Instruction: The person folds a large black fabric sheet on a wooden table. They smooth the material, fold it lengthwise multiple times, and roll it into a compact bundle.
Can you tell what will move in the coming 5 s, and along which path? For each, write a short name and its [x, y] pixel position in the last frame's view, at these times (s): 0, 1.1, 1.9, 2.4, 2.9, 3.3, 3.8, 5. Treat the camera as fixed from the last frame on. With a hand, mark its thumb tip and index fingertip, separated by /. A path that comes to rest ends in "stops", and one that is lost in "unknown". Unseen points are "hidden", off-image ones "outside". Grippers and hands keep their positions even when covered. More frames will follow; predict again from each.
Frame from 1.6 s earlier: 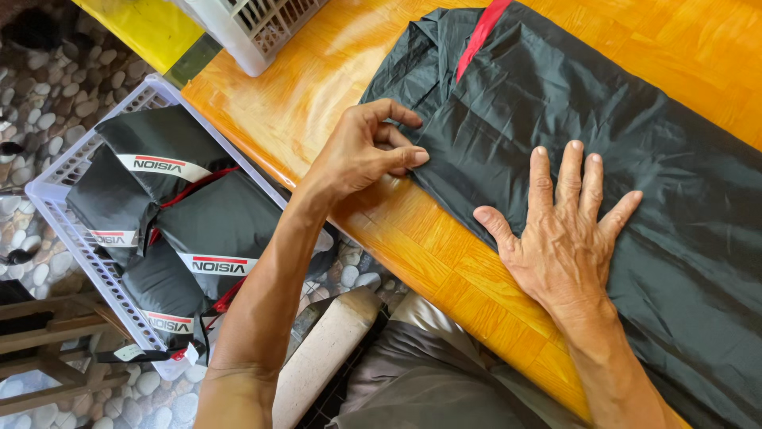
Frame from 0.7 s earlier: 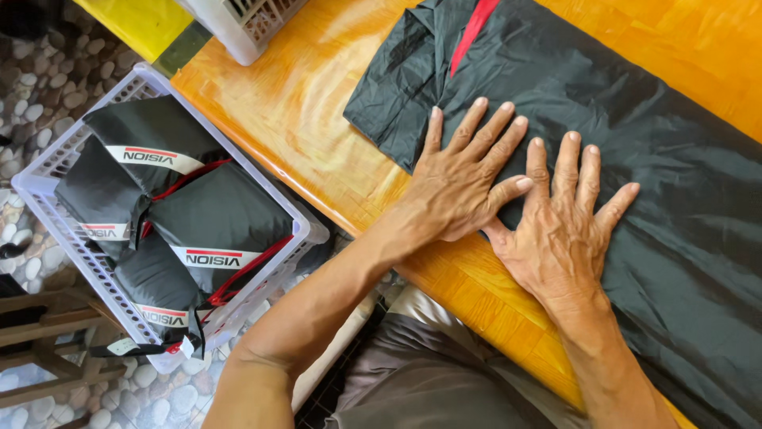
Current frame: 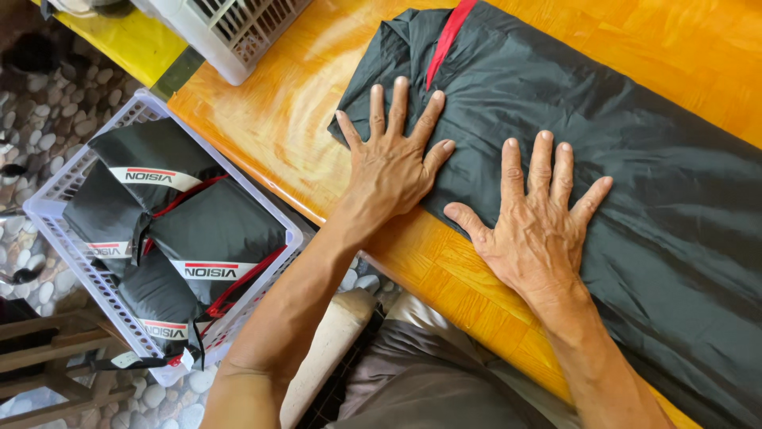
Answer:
left hand: [453, 144]/[441, 93] [471, 136]/[445, 66] [519, 194]/[534, 135] [595, 237]/[623, 178] [609, 263]/[630, 184] [677, 334]/[710, 266] [754, 392]/outside outside
right hand: [449, 211]/[513, 143] [451, 211]/[515, 143] [466, 217]/[535, 148] [533, 245]/[618, 183] [638, 299]/[719, 262] [662, 318]/[738, 281] [754, 367]/outside outside

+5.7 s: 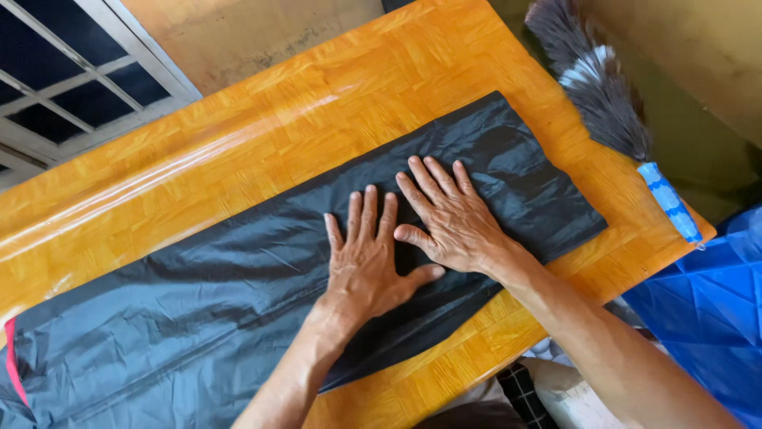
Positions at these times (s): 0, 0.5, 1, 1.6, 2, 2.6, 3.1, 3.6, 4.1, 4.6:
left hand: [441, 270]/[390, 195] [399, 256]/[368, 186] [403, 254]/[358, 180] [405, 256]/[350, 176] [404, 254]/[351, 176] [406, 257]/[357, 174] [405, 258]/[366, 176] stops
right hand: [396, 235]/[399, 176] [390, 241]/[398, 176] [396, 236]/[396, 177] [398, 178]/[408, 127] [424, 156]/[447, 106] [422, 152]/[467, 99] [428, 152]/[469, 95] [341, 232]/[347, 162] [446, 133]/[487, 88] [409, 222]/[428, 157]

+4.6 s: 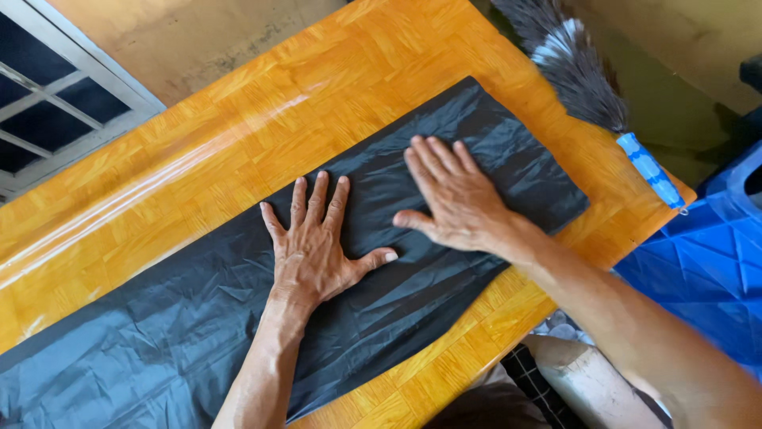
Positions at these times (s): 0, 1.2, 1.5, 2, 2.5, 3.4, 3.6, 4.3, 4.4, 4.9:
left hand: [393, 256]/[343, 179] [395, 256]/[340, 180] [389, 262]/[340, 179] [348, 257]/[278, 194] [330, 273]/[250, 209] [332, 280]/[250, 210] [335, 280]/[252, 211] [333, 282]/[252, 209] [337, 283]/[253, 211] [314, 279]/[251, 211]
right hand: [396, 219]/[408, 149] [454, 211]/[473, 146] [315, 224]/[311, 168] [320, 212]/[320, 166] [308, 222]/[318, 165] [414, 133]/[437, 83] [413, 114]/[451, 66] [445, 254]/[456, 190] [494, 223]/[508, 174] [247, 263]/[258, 206]

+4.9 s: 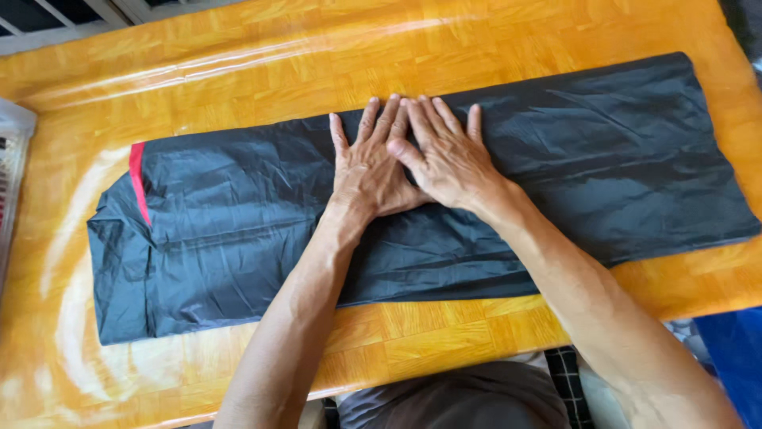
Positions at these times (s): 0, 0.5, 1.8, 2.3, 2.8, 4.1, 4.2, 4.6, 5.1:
left hand: [438, 190]/[407, 102] [425, 185]/[374, 107] [468, 228]/[401, 168] [384, 213]/[317, 172] [340, 160]/[301, 126] [312, 164]/[292, 126] [311, 163]/[291, 126] [278, 151]/[242, 131] [263, 165]/[186, 136]
right hand: [389, 147]/[410, 103] [407, 144]/[416, 107] [409, 150]/[412, 108] [404, 149]/[413, 105] [405, 149]/[416, 106] [300, 162]/[320, 121] [304, 164]/[317, 122] [301, 175]/[316, 127] [303, 177]/[315, 126]

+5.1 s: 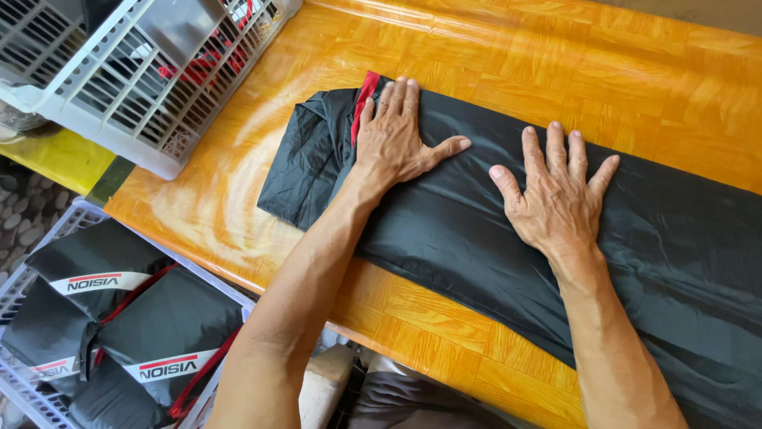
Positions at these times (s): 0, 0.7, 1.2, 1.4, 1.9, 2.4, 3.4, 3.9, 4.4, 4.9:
left hand: [467, 138]/[412, 79] [469, 142]/[400, 76] [509, 178]/[492, 115] [513, 207]/[500, 146] [480, 204]/[455, 139] [461, 215]/[435, 149] [453, 216]/[425, 160] [434, 204]/[426, 159] [466, 154]/[453, 110] [466, 156]/[453, 110]
right hand: [496, 168]/[529, 130] [495, 170]/[529, 132] [499, 180]/[528, 131] [493, 181]/[528, 132] [484, 174]/[528, 131] [484, 174]/[528, 130] [511, 188]/[552, 142] [445, 198]/[463, 155] [443, 205]/[463, 159] [478, 174]/[507, 130]

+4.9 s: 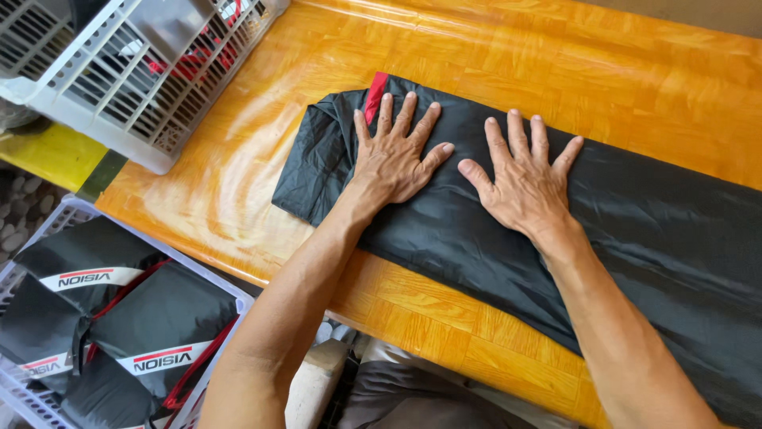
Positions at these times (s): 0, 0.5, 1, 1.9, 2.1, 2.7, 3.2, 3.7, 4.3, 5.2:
black fabric sheet with red trim: [583, 244] [583, 244] [583, 244] [583, 244] [583, 244] [618, 255] [617, 276] [536, 264] [534, 248] [526, 242]
left hand: [451, 146]/[438, 103] [423, 134]/[409, 91] [463, 245]/[462, 201] [455, 266]/[486, 253] [445, 262]/[479, 248] [467, 285]/[498, 256] [408, 210]/[452, 207] [457, 165]/[456, 153] [596, 195]/[614, 127] [609, 220]/[611, 167]
right hand: [463, 162]/[490, 121] [459, 167]/[489, 123] [456, 168]/[491, 119] [499, 308]/[535, 268] [613, 328]/[609, 301] outside outside [731, 256]/[714, 236] [688, 210]/[703, 181] [632, 235]/[675, 198]

